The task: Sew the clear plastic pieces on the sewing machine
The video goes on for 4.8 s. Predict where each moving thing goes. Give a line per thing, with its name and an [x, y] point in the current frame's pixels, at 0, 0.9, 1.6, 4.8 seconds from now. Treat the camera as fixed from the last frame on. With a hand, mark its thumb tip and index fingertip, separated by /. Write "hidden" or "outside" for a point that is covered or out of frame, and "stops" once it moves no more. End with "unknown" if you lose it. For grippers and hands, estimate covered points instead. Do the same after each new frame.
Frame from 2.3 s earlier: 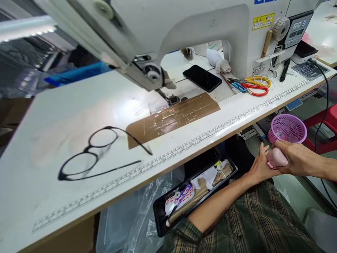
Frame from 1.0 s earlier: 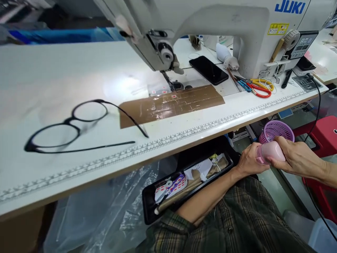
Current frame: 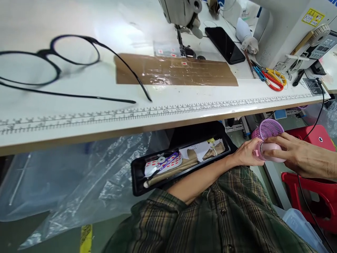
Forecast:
pink bottle: [270, 151] [267, 158] [271, 155] hidden
left hand: [262, 163]/[262, 144] [262, 170]/[263, 153] [265, 166]/[263, 148] unknown
right hand: [289, 154]/[264, 155] [288, 164]/[261, 170] [272, 161]/[267, 152] unknown

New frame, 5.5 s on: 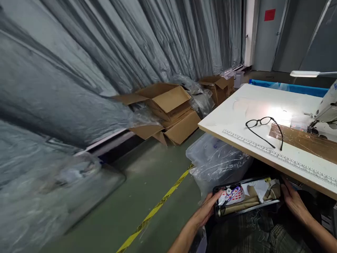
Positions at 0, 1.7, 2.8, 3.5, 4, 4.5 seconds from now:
black tool tray: [247, 195] [212, 139] [213, 142] stops
right hand: [280, 181]/[277, 174] [283, 133]/[269, 130] unknown

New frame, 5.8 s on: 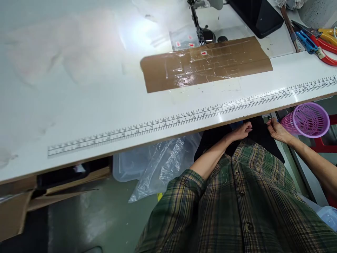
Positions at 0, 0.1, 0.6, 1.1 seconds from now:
left hand: [250, 130]/[251, 132] [248, 129]/[249, 131] [256, 140]/[258, 142] unknown
right hand: [261, 124]/[264, 125] [261, 125]/[264, 126] [272, 139]/[274, 141] [263, 122]/[263, 122]

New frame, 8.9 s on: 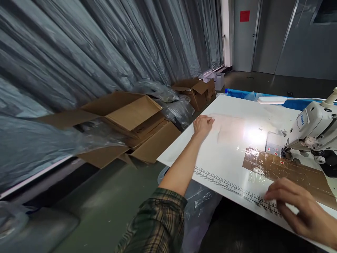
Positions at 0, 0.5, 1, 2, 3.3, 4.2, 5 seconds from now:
clear plastic piece: hidden hidden hidden [258, 134] [289, 174] [291, 174] [270, 161]
left hand: [212, 119]/[212, 120] [214, 121]/[215, 120] [234, 134]/[237, 131] [260, 125]/[265, 124] [275, 182]/[271, 171] [274, 188]/[277, 179] [262, 161]/[265, 149]
right hand: [278, 203]/[263, 204] [284, 180]/[277, 178] [285, 180]/[277, 177] [283, 173]/[278, 174] [299, 175]/[302, 172] unknown

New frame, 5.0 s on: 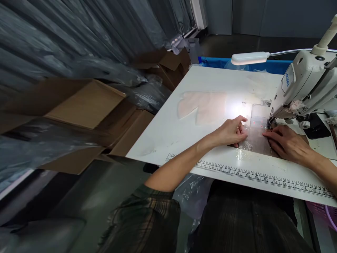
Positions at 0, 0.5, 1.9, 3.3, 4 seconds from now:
clear plastic piece: [255, 135] [251, 138] [254, 137] [260, 142] [259, 141]
left hand: [247, 137]/[250, 123] [246, 134]/[246, 125] [246, 135]/[246, 125] [258, 133]/[260, 135] [261, 131]/[265, 125]
right hand: [270, 140]/[262, 135] [272, 139]/[263, 133] [276, 145]/[263, 143] [273, 145]/[262, 144] [274, 142]/[264, 137]

